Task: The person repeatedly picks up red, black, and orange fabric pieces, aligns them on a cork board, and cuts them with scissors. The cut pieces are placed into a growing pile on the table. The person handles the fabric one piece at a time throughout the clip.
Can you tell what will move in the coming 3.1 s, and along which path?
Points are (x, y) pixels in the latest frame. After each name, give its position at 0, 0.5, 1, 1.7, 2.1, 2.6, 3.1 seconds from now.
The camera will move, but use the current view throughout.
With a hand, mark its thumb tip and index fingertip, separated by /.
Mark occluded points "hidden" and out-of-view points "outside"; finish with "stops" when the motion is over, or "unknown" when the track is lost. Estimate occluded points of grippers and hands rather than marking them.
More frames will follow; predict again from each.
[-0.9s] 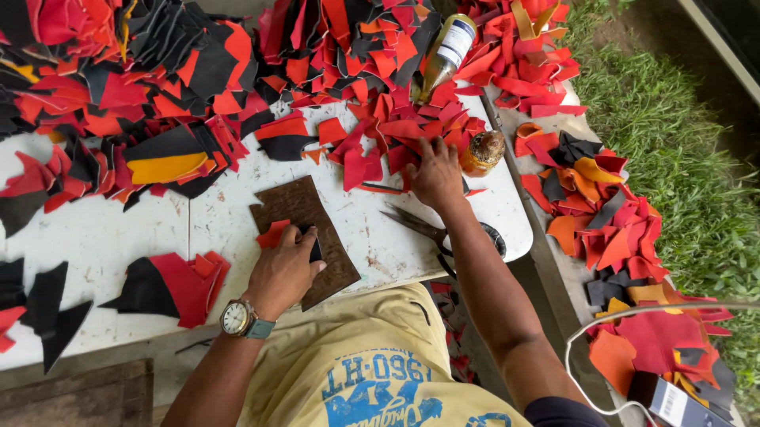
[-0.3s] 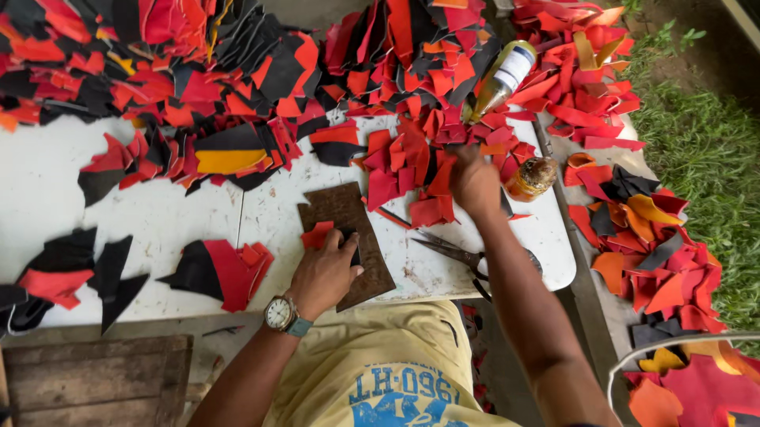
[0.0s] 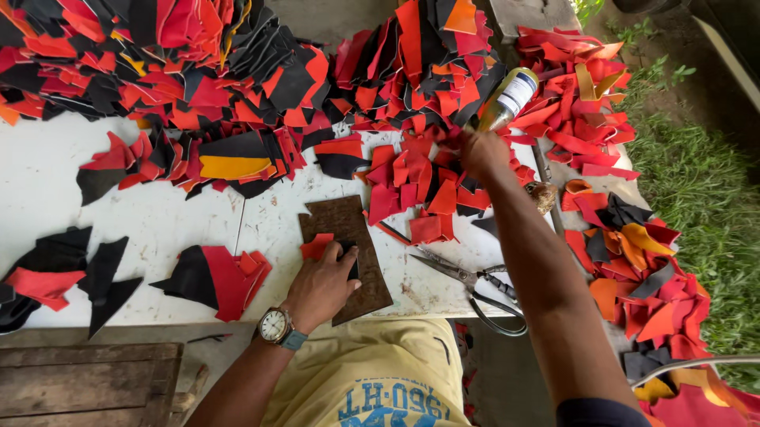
small heap of red and black fabric scraps: (425, 176) (429, 180) (421, 180) (412, 185) (414, 186) (431, 179) (431, 179)
red-orange fabric piece: hidden hidden hidden hidden hidden (415, 133) (463, 107)
left hand: (358, 284)/(353, 247) (355, 286)/(349, 250) (354, 289)/(348, 252) (354, 288)/(348, 252) (355, 288)/(350, 252) (354, 286)/(351, 247) (396, 209)/(414, 184)
right hand: (459, 143)/(459, 133) (471, 136)/(461, 120) (423, 210)/(416, 166) (453, 161)/(440, 148) (433, 129)/(425, 121) (418, 135)/(421, 128) (472, 102)/(483, 100)

